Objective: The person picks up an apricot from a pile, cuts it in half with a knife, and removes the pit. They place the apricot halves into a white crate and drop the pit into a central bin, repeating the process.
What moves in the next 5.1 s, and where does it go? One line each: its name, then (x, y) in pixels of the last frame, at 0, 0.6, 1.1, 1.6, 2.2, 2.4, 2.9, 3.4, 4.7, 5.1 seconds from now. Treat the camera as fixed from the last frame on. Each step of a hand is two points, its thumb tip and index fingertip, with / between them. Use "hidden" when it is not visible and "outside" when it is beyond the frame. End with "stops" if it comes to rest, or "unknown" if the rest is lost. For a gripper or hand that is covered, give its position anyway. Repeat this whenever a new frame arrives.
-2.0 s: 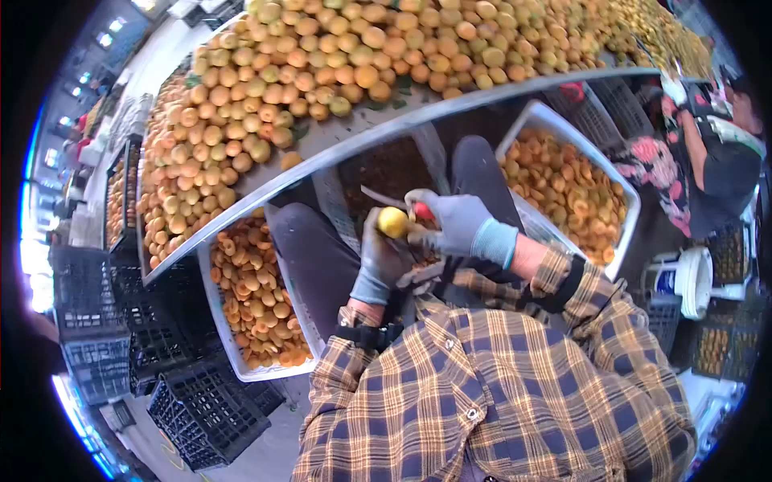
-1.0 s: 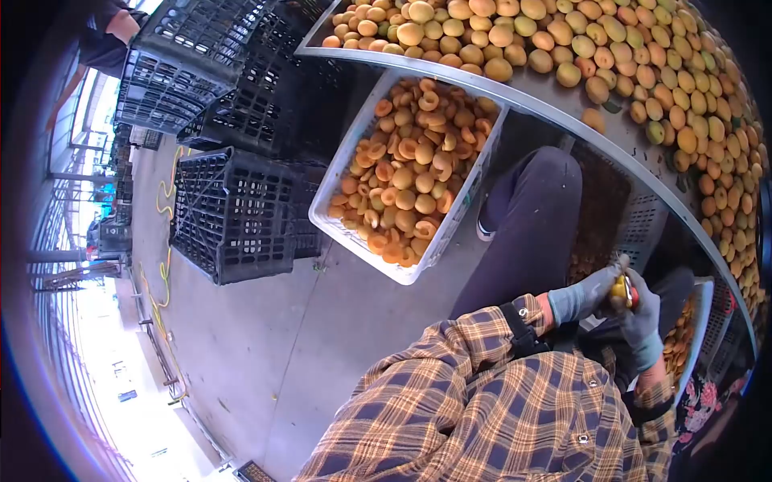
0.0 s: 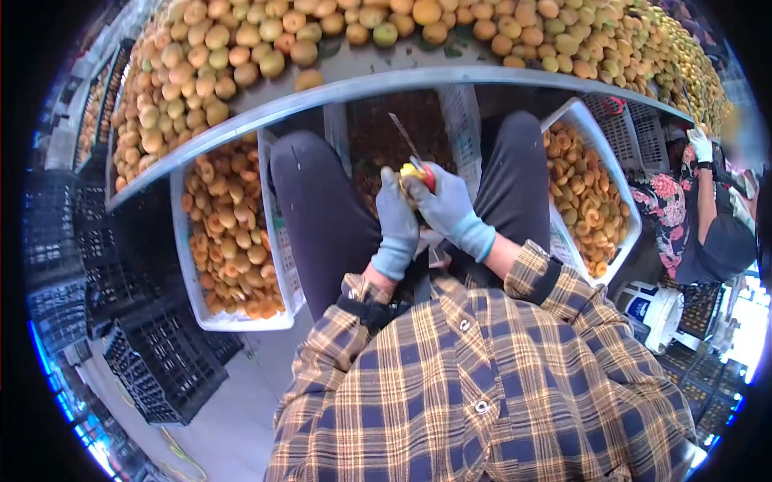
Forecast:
red-handled curved knife: (419, 165) (516, 116) (554, 127) (546, 139) (575, 149) (551, 155) (549, 145) (526, 141) (495, 147) (508, 137)
yellow apricot: (410, 176) (439, 194) (462, 195) (467, 196) (472, 222) (463, 230) (461, 213) (452, 220) (443, 231) (438, 222)
left hand: (382, 171)/(412, 181) (414, 160)/(456, 164) (448, 177)/(465, 164) (456, 171)/(469, 164) (438, 165)/(487, 199) (448, 176)/(473, 193) (444, 165)/(480, 195) (442, 175)/(464, 194) (435, 183)/(458, 210) (432, 187)/(453, 202)
right hand: (408, 178)/(413, 168) (490, 127)/(473, 131) (531, 110)/(513, 125) (525, 112)/(506, 129) (543, 141)/(529, 161) (514, 150)/(506, 179) (526, 130)/(512, 161) (499, 131)/(495, 160) (466, 149)/(465, 173) (488, 129)/(485, 156)

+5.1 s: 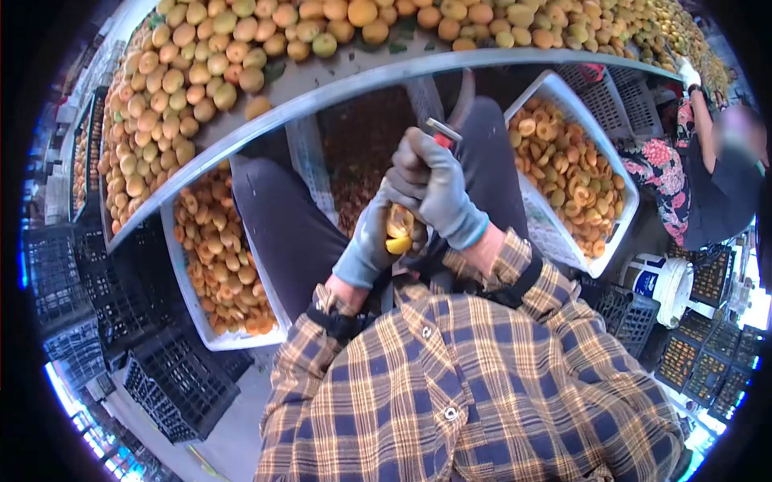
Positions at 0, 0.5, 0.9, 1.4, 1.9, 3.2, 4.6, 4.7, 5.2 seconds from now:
red-handled curved knife: (446, 133) (363, 192) (375, 194) (389, 177) (399, 173) (392, 171) (394, 191) (394, 191) (388, 193)
yellow apricot: (399, 229) (365, 219) (223, 285) hidden hidden hidden hidden hidden hidden
yellow-green apricot: (224, 95) (224, 95) (224, 95) (224, 95) (219, 95) (379, 173) (368, 172) (372, 174) (367, 169)
left hand: (388, 195)/(413, 206) (350, 187)/(371, 185) (201, 278)/(213, 264) (174, 319)/(180, 310) (222, 91)/(203, 88) (371, 183)/(385, 151) (340, 167)/(372, 146) (345, 169)/(373, 148) (337, 163)/(378, 152)
right hand: (422, 128)/(423, 158) (364, 215)/(366, 193) (370, 217)/(373, 203) (384, 201)/(387, 178) (392, 187)/(402, 185) (393, 185)/(405, 190) (388, 206)/(403, 205) (387, 203)/(399, 205) (385, 205)/(394, 200)

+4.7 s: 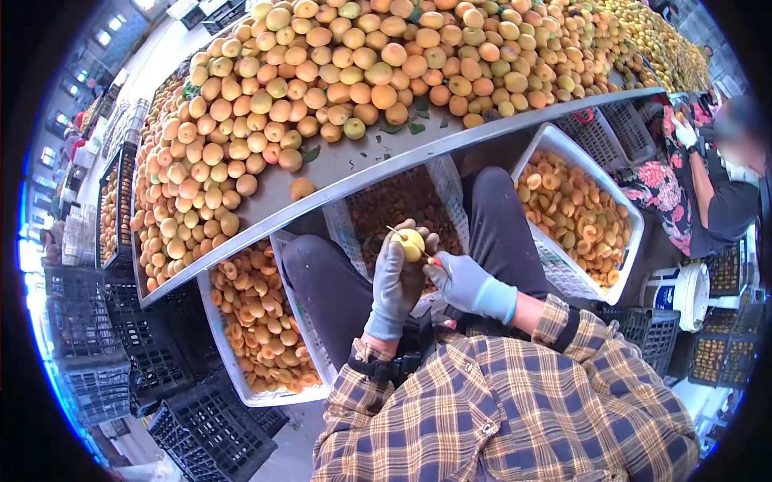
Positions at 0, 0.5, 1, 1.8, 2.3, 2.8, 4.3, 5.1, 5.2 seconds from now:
red-handled curved knife: (429, 258) (423, 259) (418, 254) (423, 254) (413, 259) (417, 240) (482, 186) (467, 197) (462, 191)
yellow-green apricot: (409, 245) (404, 241) (405, 242) (409, 242) (399, 246) (420, 252) (422, 269) (441, 288) (443, 292)
left hand: (391, 244)/(410, 225) (382, 238)/(413, 226) (381, 235)/(409, 233) (387, 235)/(412, 236) (377, 240)/(407, 241) (398, 237)/(426, 237) (397, 243)/(435, 235) (420, 250)/(459, 273) (424, 252)/(465, 278)
right hand: (425, 268)/(433, 268) (422, 269)/(427, 264) (419, 267)/(428, 263) (419, 265)/(426, 263) (412, 269)/(421, 266) (421, 268)/(425, 233) (457, 211)/(444, 209) (449, 200)/(444, 226) (446, 194)/(444, 219)

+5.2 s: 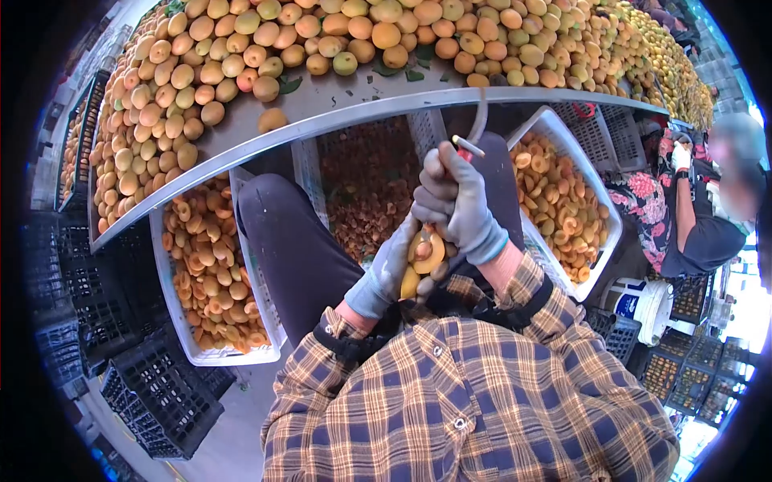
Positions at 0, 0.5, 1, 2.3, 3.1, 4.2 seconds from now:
red-handled curved knife: (468, 147) (509, 177) (454, 176) (391, 207) (412, 197) (409, 210)
yellow-green apricot: (421, 260) (423, 244) (409, 265) hidden hidden hidden
orange-yellow apricot: (212, 113) (212, 113) (212, 113) (212, 113) (285, 127) (389, 219)
left hand: (407, 211)/(449, 248) (397, 199)/(440, 227) (383, 208)/(418, 222) (158, 281)/(158, 278) (261, 129)/(279, 92) (382, 210)/(385, 185)
right hand: (449, 146)/(441, 175) (480, 164)/(463, 183) (428, 175)/(422, 196) (391, 226)/(396, 208) (417, 215)/(410, 220) (404, 220)/(392, 224)

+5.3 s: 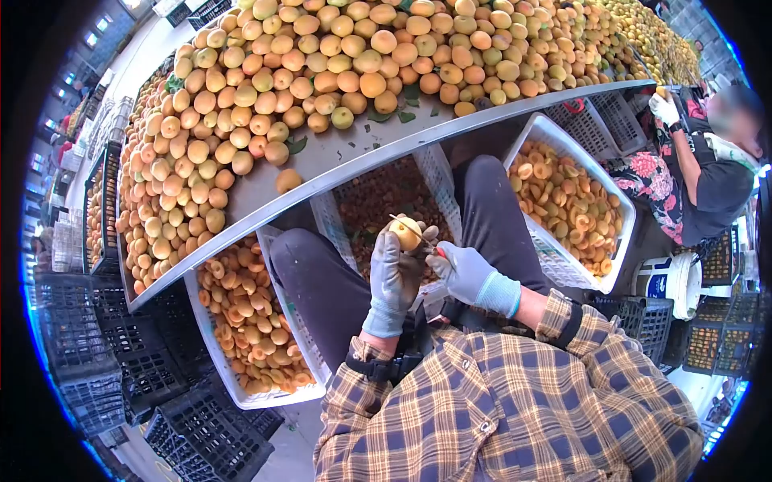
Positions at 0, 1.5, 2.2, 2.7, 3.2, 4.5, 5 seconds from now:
red-handled curved knife: (432, 247) (410, 242) (417, 250) (410, 254) (409, 243) (409, 226) (407, 254)
orange-yellow apricot: (405, 234) (395, 236) (403, 240) (397, 242) (414, 249) (408, 245) (398, 252)
left hand: (391, 235)/(406, 217) (382, 227)/(398, 227) (381, 230)/(406, 232) (373, 234)/(403, 235) (399, 236)/(425, 240) (378, 236)/(414, 232) (372, 236)/(403, 221)
right hand: (428, 259)/(437, 259) (409, 255)/(417, 250) (416, 263)/(425, 258) (412, 264)/(423, 260) (422, 265)/(418, 232) (404, 255)/(410, 226) (416, 259)/(406, 233)

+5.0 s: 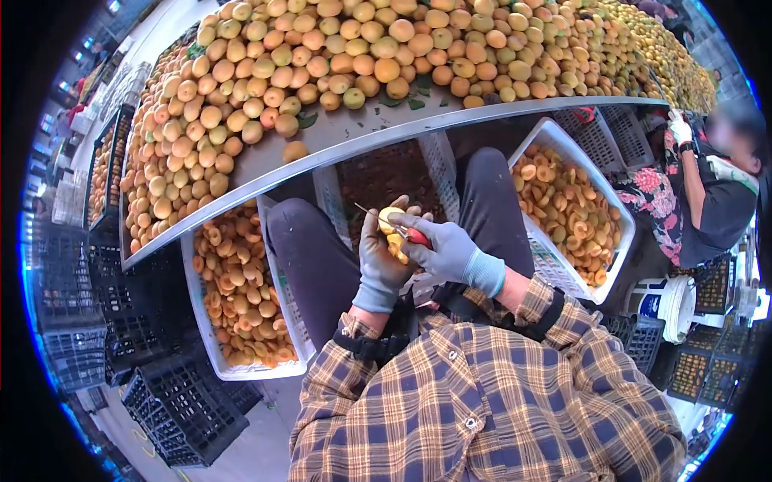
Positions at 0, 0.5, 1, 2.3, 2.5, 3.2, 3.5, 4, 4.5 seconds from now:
red-handled curved knife: (402, 230) (488, 173) (481, 183) (403, 229) (409, 216) (433, 194) (419, 217) (428, 217) (440, 210)
orange-yellow apricot: (393, 229) (425, 251) (428, 264) (408, 253) (399, 244) (393, 247) (251, 330) hidden hidden
orange apricot: (294, 152) (294, 152) (294, 152) (294, 152) (294, 152) (294, 152) (294, 152) (294, 152) (306, 138)
left hand: (369, 211)/(402, 200) (407, 215)/(444, 234) (422, 223)/(445, 251) (387, 216)/(410, 224) (369, 218)/(391, 219) (365, 218)/(392, 220) (234, 325)/(233, 313) (211, 250)/(210, 245) (305, 136)/(306, 124)
right hand: (410, 235)/(402, 210) (459, 173)/(446, 179) (454, 181)/(446, 200) (404, 247)/(407, 229) (402, 226)/(410, 217) (420, 215)/(424, 225) (412, 229)/(419, 239) (417, 236)/(429, 231) (431, 227)/(433, 224)

